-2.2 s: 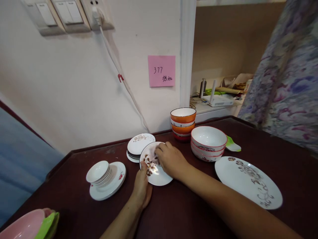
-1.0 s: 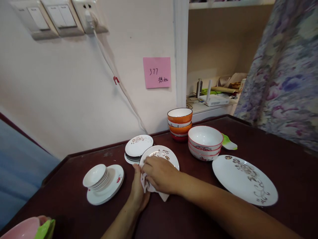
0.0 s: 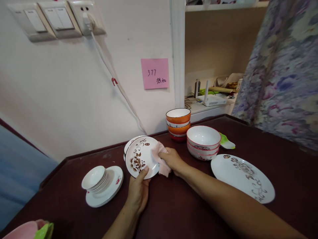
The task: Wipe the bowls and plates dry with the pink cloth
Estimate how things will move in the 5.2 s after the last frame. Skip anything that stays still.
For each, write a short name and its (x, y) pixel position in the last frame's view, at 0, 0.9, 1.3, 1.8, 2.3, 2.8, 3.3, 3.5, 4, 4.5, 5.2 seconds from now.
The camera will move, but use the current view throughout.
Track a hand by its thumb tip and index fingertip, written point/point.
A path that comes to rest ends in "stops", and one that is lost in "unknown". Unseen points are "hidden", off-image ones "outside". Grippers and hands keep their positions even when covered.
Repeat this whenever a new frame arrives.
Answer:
white plate with dark brown flowers: (145, 157) (142, 156) (149, 157) (143, 156) (143, 156) (146, 156) (144, 157) (141, 156) (149, 158) (143, 156) (153, 160)
pink cloth: (160, 159) (159, 160) (163, 151) (157, 164) (157, 164) (161, 153) (159, 159) (157, 164) (163, 151) (158, 163) (164, 150)
left hand: (148, 165)/(142, 156) (149, 164)/(146, 156) (150, 165)/(149, 158) (147, 165)/(143, 157) (148, 165)/(143, 157) (149, 164)/(148, 156) (148, 165)/(145, 157) (146, 164)/(144, 157) (151, 165)/(147, 158) (146, 164)/(142, 156) (154, 167)/(152, 160)
right hand: (160, 154)/(158, 156) (158, 154)/(157, 154) (162, 146)/(163, 146) (156, 157)/(156, 157) (157, 158)/(156, 157) (161, 148)/(162, 147) (158, 153)/(158, 153) (156, 158)/(155, 156) (162, 147)/(163, 145) (157, 157)/(156, 154) (163, 146)/(163, 144)

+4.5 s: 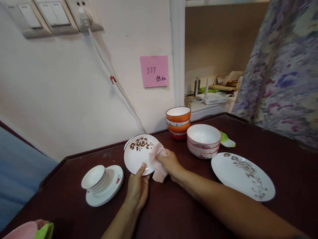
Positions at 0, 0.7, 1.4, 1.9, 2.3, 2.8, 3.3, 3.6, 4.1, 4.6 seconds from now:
white plate with dark brown flowers: (143, 155) (153, 159) (140, 154) (148, 156) (141, 155) (147, 155) (145, 156) (149, 157) (161, 166) (150, 158)
pink cloth: (158, 162) (164, 149) (157, 164) (163, 149) (156, 165) (163, 152) (161, 160) (159, 148) (161, 140) (149, 157)
left hand: (146, 163)/(142, 155) (154, 166)/(152, 159) (146, 164)/(142, 154) (151, 164)/(148, 157) (147, 164)/(141, 156) (147, 164)/(144, 156) (145, 164)/(140, 156) (143, 162)/(145, 156) (151, 163)/(155, 158) (144, 162)/(145, 156)
right hand: (157, 156)/(156, 153) (163, 144)/(163, 143) (155, 159)/(154, 157) (163, 144)/(163, 142) (155, 158)/(155, 157) (163, 147)/(163, 146) (157, 154)/(160, 151) (164, 141)/(162, 133) (169, 139)/(169, 137) (151, 162)/(151, 160)

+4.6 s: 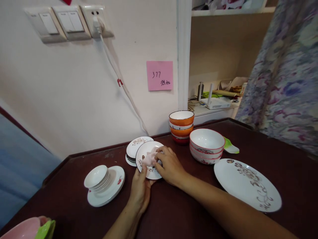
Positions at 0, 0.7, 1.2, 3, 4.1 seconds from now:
white plate with dark brown flowers: (153, 160) (154, 161) (164, 170) (148, 158) (158, 165)
pink cloth: (151, 159) (161, 162) (151, 162) (162, 177) hidden
left hand: (146, 163)/(148, 158) (149, 164)/(149, 158) (151, 169)/(154, 160) (150, 166)/(146, 157) (150, 166)/(147, 161)
right hand: (154, 164)/(153, 162) (167, 161)/(161, 161) (157, 159)/(151, 158) (155, 157)/(151, 154) (158, 153)/(148, 158)

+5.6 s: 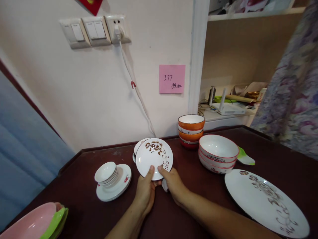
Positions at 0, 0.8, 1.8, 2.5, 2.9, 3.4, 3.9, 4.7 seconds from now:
white plate with dark brown flowers: (155, 159) (155, 159) (163, 153) (163, 163) (152, 157) (160, 158) (153, 157) (168, 159)
pink cloth: (164, 185) (164, 185) (180, 167) (176, 155) (173, 147) (183, 167) (168, 180) hidden
left hand: (154, 166)/(157, 162) (154, 166)/(157, 162) (157, 166)/(156, 166) (162, 170)/(164, 171) (156, 167)/(157, 164) (155, 166)/(158, 166) (156, 166)/(158, 164) (164, 171)/(163, 171)
right hand: (158, 166)/(154, 165) (158, 166)/(155, 167) (170, 150)/(168, 152) (169, 153)/(153, 166) (167, 152)/(161, 148) (169, 147)/(166, 153) (159, 161)/(156, 168) unknown

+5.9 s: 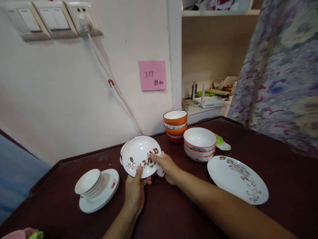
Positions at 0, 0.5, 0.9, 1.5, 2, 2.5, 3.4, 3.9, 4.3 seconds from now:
white plate with dark brown flowers: (142, 157) (146, 158) (162, 165) (211, 194) (267, 182) (250, 176) (238, 180) stops
pink cloth: (160, 171) (168, 179) (188, 197) (262, 236) outside (297, 201) (219, 188) (176, 181) (147, 164)
left hand: (145, 166)/(144, 162) (144, 167)/(145, 163) (156, 174)/(159, 172) (175, 207)/(176, 186) (170, 191)/(170, 180) (170, 189)/(170, 180) (171, 189)/(172, 182) (136, 168)/(145, 172) (134, 169)/(142, 173)
right hand: (152, 151)/(150, 154) (155, 161)/(155, 165) (175, 173)/(170, 176) (235, 189)/(226, 179) (283, 170)/(271, 158) (266, 169)/(257, 158) (269, 172)/(265, 163) (170, 181)/(162, 172) (146, 161)/(140, 155)

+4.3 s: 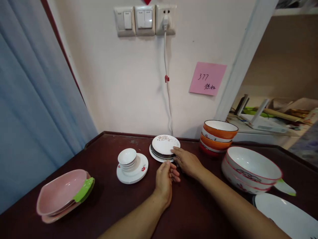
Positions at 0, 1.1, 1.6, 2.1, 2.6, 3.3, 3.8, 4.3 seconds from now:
pink cloth: (176, 161) hidden (199, 137) (177, 155) (186, 144) (181, 149) (190, 148) (191, 146)
white plate with pale brown flowers: (166, 144) (165, 153) (172, 154) (180, 161) (185, 164) (189, 170) (182, 163) (179, 156)
left hand: (169, 160)/(175, 168) (167, 159)/(169, 152) (171, 159)/(174, 155) (174, 161)/(182, 159) (179, 163)/(185, 163) (193, 178)/(191, 166) (184, 172)/(178, 160) (184, 167)/(177, 155)
right hand: (176, 158)/(171, 150) (179, 164)/(175, 160) (211, 138)/(208, 136) (180, 160)/(170, 152) (190, 149)/(184, 146) (186, 150)/(178, 143) (189, 147)/(186, 144) (192, 147)/(187, 143)

